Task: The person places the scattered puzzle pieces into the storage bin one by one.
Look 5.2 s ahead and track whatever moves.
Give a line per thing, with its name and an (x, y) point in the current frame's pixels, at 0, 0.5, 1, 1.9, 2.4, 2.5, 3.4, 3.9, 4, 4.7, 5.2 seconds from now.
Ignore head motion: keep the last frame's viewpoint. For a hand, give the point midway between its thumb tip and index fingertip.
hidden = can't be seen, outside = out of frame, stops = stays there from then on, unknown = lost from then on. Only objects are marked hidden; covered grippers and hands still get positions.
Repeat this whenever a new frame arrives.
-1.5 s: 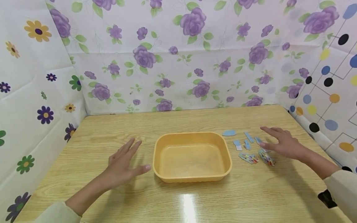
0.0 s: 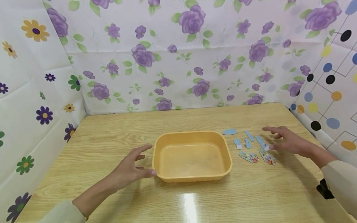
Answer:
light blue puzzle piece with white end: (262, 143) (262, 143) (262, 143) (264, 144) (265, 140) (265, 140) (254, 129) (248, 126) (246, 125) (232, 122) (224, 121)
left hand: (153, 156) (156, 158) (158, 159) stops
right hand: (260, 136) (259, 139) (257, 142) (258, 141) (259, 139) (259, 139) (249, 127) (243, 124) (242, 123) (228, 121) (219, 120)

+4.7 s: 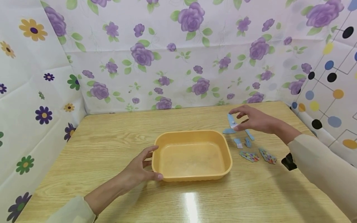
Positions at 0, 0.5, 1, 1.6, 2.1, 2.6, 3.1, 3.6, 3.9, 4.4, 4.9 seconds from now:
light blue puzzle piece with white end: (232, 121) (223, 120) (214, 120) (202, 121) (191, 124) (182, 128) (175, 134) (171, 143) (170, 146) (171, 150) (177, 154)
right hand: (228, 120) (219, 119) (210, 119) (198, 120) (188, 123) (180, 128) (172, 133) (168, 143) stops

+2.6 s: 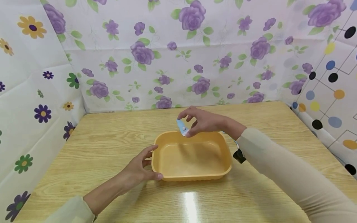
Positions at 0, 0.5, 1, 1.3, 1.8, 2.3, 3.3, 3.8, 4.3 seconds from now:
light blue puzzle piece with white end: (182, 128) (175, 133) (171, 143) (170, 146) (171, 150) (177, 154) stops
right hand: (180, 127) (172, 133) (168, 142) (168, 145) (166, 146) (168, 144) (176, 140) (185, 136) (198, 132)

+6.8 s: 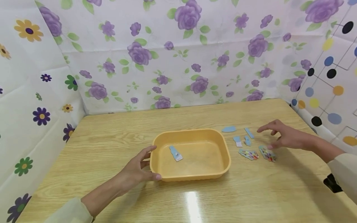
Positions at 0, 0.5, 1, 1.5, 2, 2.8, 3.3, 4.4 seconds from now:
multicolored patterned puzzle piece: (267, 154) (267, 154) (267, 154) (268, 155) (268, 155) (269, 147) (264, 143) (245, 127)
right hand: (257, 138) (264, 146) (262, 150) (261, 152) (261, 153) (263, 145) (259, 140) (241, 125)

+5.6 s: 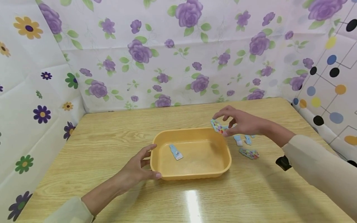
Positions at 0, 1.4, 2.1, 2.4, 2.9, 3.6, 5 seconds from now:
multicolored patterned puzzle piece: (219, 128) (189, 145) (188, 154) stops
right hand: (214, 125) (185, 143) (183, 142) (185, 141) (190, 136) (197, 131) (239, 128)

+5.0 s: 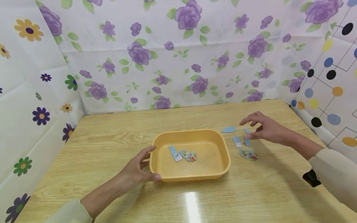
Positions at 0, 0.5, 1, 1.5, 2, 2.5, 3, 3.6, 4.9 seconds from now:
multicolored patterned puzzle piece: (248, 155) (248, 155) (248, 155) (248, 155) (248, 155) (248, 155) (248, 156) (247, 153) (244, 136)
right hand: (239, 130) (246, 135) (248, 141) (248, 148) (249, 151) (249, 153) (249, 154) (249, 154) (247, 136)

